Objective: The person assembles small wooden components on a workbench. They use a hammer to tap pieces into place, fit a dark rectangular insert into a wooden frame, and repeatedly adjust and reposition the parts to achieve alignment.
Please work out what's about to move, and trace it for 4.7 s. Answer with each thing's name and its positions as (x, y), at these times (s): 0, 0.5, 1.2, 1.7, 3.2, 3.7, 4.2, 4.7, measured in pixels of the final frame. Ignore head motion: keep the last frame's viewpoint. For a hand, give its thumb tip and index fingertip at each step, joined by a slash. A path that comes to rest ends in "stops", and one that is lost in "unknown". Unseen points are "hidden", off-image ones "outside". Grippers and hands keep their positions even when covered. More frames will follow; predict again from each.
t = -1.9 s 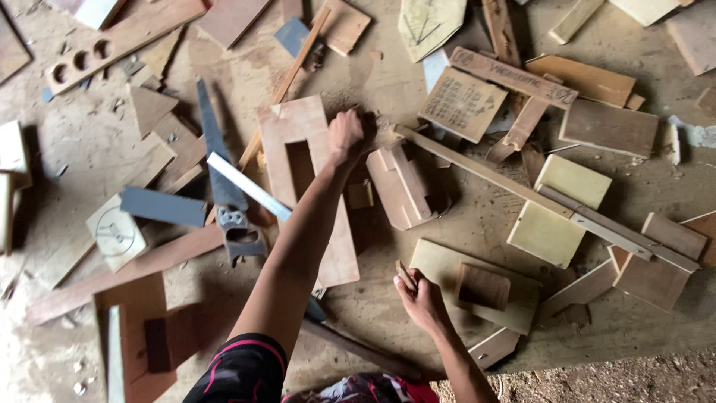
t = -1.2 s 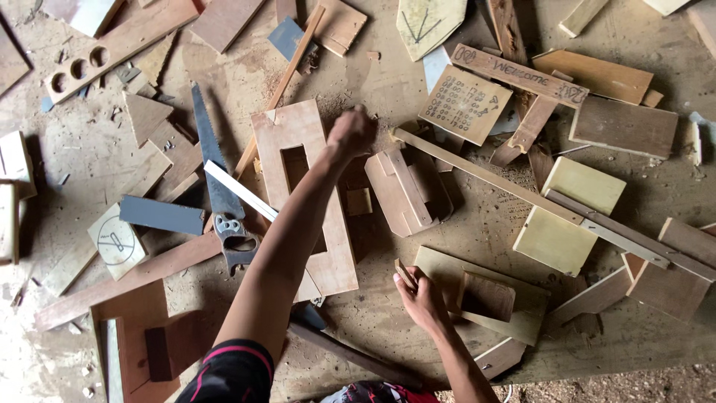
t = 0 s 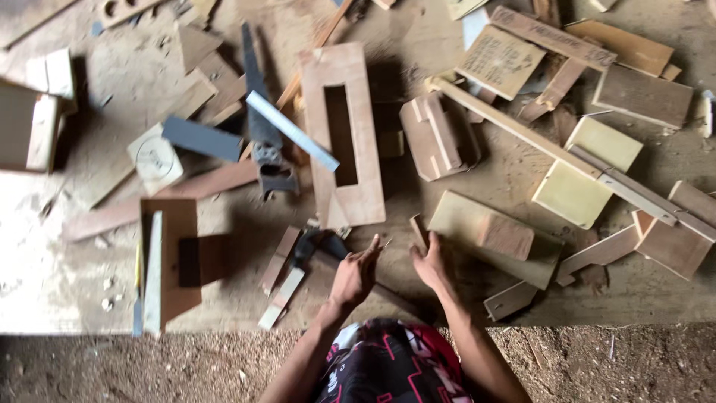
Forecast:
thin reddish-brown wooden strip: (420, 234) (433, 258) (483, 258) (487, 255) (189, 294) (177, 288) (179, 286) (200, 283)
L-shaped wooden assembly with block: (171, 261) (171, 261) (171, 261) (171, 261) (171, 261) (180, 252) (176, 235) (177, 235)
left hand: (372, 259)/(376, 236) (411, 265)/(401, 237) (493, 163)/(492, 148) (505, 179)/(501, 169) (154, 342)/(157, 338) (135, 306)/(129, 303) (149, 291)/(143, 286) (147, 291)/(144, 285)
right hand: (411, 239)/(423, 229) (427, 235)/(428, 230) (498, 239)/(486, 231) (507, 236)/(495, 228) (188, 310)/(179, 291) (174, 305)/(163, 288) (171, 305)/(159, 287) (282, 227)/(288, 219)

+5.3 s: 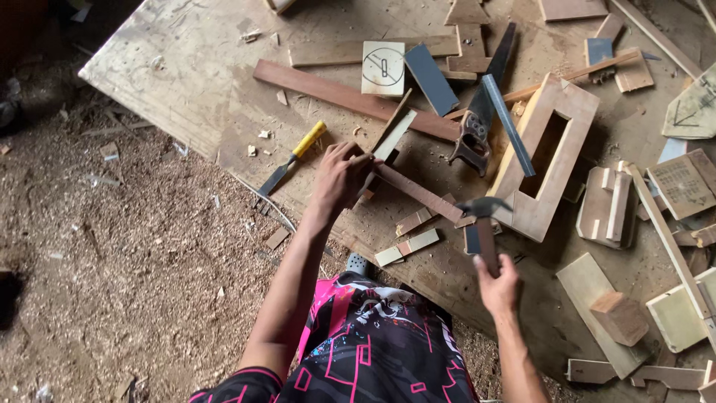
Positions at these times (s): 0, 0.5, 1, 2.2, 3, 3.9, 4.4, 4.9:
thin reddish-brown wooden strip: (418, 193) (410, 183) (403, 182) (427, 236) (419, 234) (423, 229) (426, 208) (410, 220)
claw hammer with wooden handle: (487, 244) (420, 198) (398, 204) (461, 235) (475, 228) (472, 217) stops
L-shaped wooden assembly with block: (389, 142) (391, 127) (391, 126) (383, 150) (385, 149) (350, 144) (340, 137) (340, 137)
left hand: (368, 165)/(378, 156) (363, 169)/(368, 155) (364, 161)/(375, 153) (413, 224)/(416, 209) (352, 196)/(361, 179) (316, 148)/(303, 153) (368, 208)/(368, 215) (363, 218)/(365, 212)
right hand: (476, 259)/(487, 262) (443, 220)/(446, 208) (428, 215)/(435, 204) (448, 245)/(450, 245) (461, 237)/(467, 237) (427, 252)/(437, 246) (430, 215)/(440, 207) (397, 214)/(405, 203)

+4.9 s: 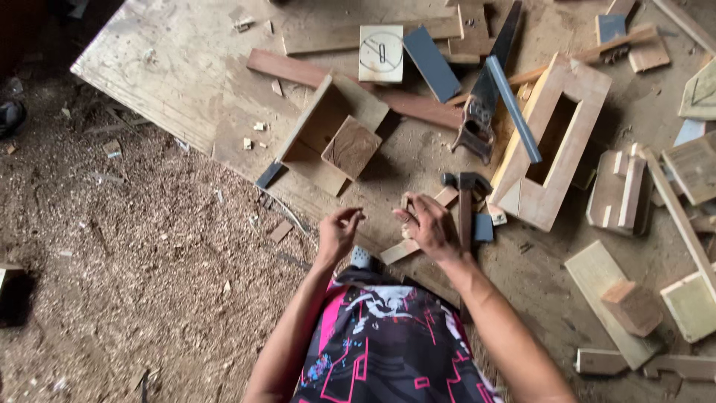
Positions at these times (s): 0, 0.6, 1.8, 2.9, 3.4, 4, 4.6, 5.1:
thin reddish-brown wooden strip: (406, 210) (397, 198) (400, 201) (397, 195) (397, 195) (397, 195) (397, 195) (395, 188)
claw hammer with wooden handle: (465, 218) (465, 218) (405, 209) (399, 205) (398, 208) (427, 184) (420, 182) (418, 188)
L-shaped wooden assembly with block: (335, 134) (335, 134) (335, 134) (335, 134) (335, 134) (335, 134) (335, 134) (329, 120)
left hand: (359, 209)/(362, 202) (368, 187)/(368, 181) (376, 184)/(378, 172) (346, 199)/(345, 198) (299, 261)/(298, 273) (297, 259)/(299, 272) (288, 245)/(295, 260) (294, 139)/(269, 136)
right hand: (393, 205)/(401, 194) (404, 216)/(415, 192) (429, 237)/(438, 226) (423, 230)/(426, 234) (430, 229)/(434, 227) (447, 207)/(456, 212) (430, 199)/(439, 192) (414, 206)/(402, 207)

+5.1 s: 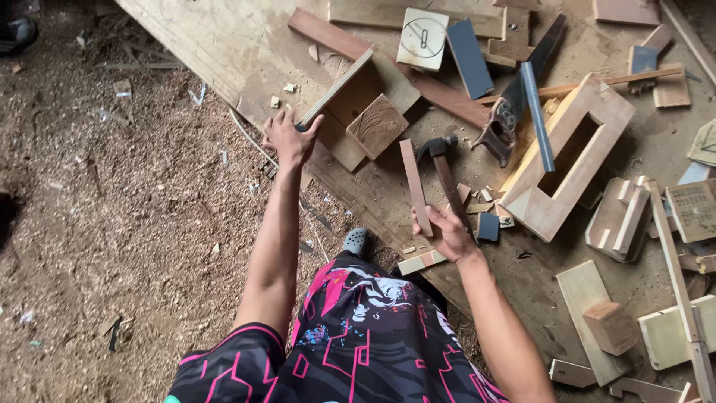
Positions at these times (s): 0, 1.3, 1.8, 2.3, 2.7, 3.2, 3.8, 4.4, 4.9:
thin reddish-brown wooden strip: (415, 188) (409, 173) (398, 177) (369, 163) (371, 153) (379, 156) (368, 229) (458, 259) (397, 140)
claw hammer with wooden handle: (449, 187) (449, 187) (449, 187) (446, 201) (445, 204) (427, 232) (454, 231) (518, 249) (505, 247)
L-shaped wooden assembly with block: (362, 110) (398, 132) (398, 132) (398, 132) (398, 132) (398, 132) (398, 132) (398, 132) (402, 116)
pale wooden slat with reddish band: (423, 262) (423, 262) (423, 262) (423, 262) (423, 262) (423, 262) (423, 262) (534, 279) (529, 273)
short brown wooden slat with cross band: (460, 198) (460, 198) (460, 198) (460, 198) (460, 198) (460, 198) (460, 198) (477, 220) (465, 212)
left hand: (321, 122)/(295, 115) (356, 152)/(332, 147) (400, 181)/(401, 183) (350, 173)/(350, 182) (348, 165)/(341, 177) (348, 163)/(340, 170) (342, 222)/(342, 223) (431, 241)/(432, 236) (358, 147)/(348, 141)
right hand: (430, 209)/(417, 208) (412, 194)/(418, 190) (416, 207)/(417, 199) (447, 223)/(461, 220) (436, 233)/(447, 236) (438, 252)/(446, 247) (425, 260)/(446, 262) (510, 271)/(519, 275) (493, 276)/(502, 282)

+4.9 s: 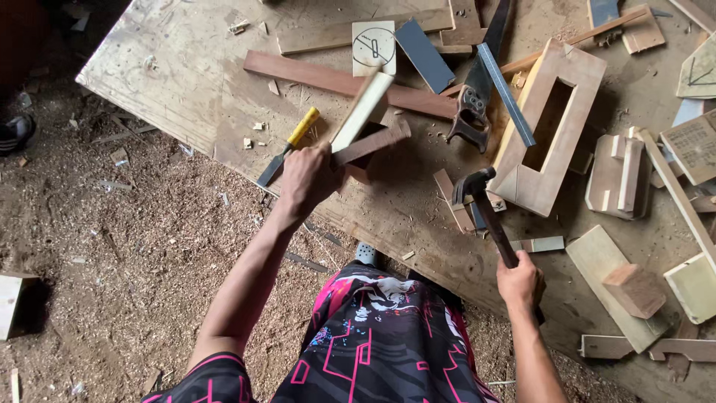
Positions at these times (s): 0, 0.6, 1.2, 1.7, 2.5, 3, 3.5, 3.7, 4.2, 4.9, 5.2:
thin reddish-brown wooden strip: (369, 144) (360, 195) (370, 177) (371, 171) (373, 178) (373, 170) (372, 175) stops
claw hammer with wooden handle: (492, 224) (483, 219) (448, 199) (430, 192) (432, 197) (413, 197) (412, 209) (438, 179) (425, 193) (417, 199) (508, 219)
L-shaped wooden assembly with block: (362, 121) (373, 175) (368, 179) stops
left hand: (333, 159)/(324, 155) (359, 217)/(336, 226) (344, 167)/(335, 183) (342, 171)/(333, 182) (337, 171)/(336, 177) (340, 175)/(339, 181) (341, 169)/(338, 179) (345, 170)/(338, 183) stops
right hand: (499, 254)/(509, 258) (487, 250)/(497, 259) (459, 238)/(462, 239) (453, 229)/(460, 230) (457, 229)/(461, 232) (439, 228)/(450, 226) (438, 233)/(450, 232) (463, 214)/(465, 220) (449, 229)/(453, 234) (447, 226)/(453, 226) (470, 239)/(470, 233)

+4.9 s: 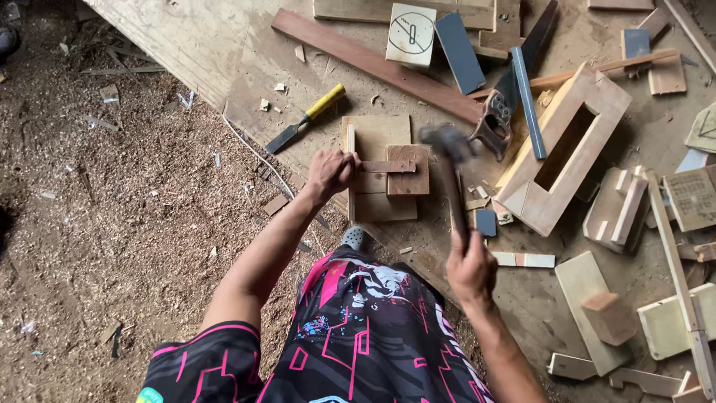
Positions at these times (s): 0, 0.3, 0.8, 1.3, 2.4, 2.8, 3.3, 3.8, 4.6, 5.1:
claw hammer with wooden handle: (454, 194) (563, 232) (583, 225) (452, 195) (445, 204) (556, 193) (466, 199) (445, 201) (453, 223) (451, 224)
left hand: (355, 154)/(350, 164) (358, 154)/(346, 168) (356, 158)/(345, 165) (358, 156)/(346, 167) (361, 155)/(348, 167) (353, 150)/(339, 172) (348, 150)/(340, 173) (350, 149)/(341, 172) (385, 186)/(367, 153) (381, 178)/(375, 180)
right hand: (455, 228)/(460, 229) (480, 245)/(480, 239) (517, 249)/(521, 241) (449, 236)/(452, 243) (439, 233)/(443, 237) (500, 239)/(499, 237) (469, 247)/(471, 251) (444, 243)/(451, 240) (444, 255)/(446, 262) (443, 258)/(442, 267)

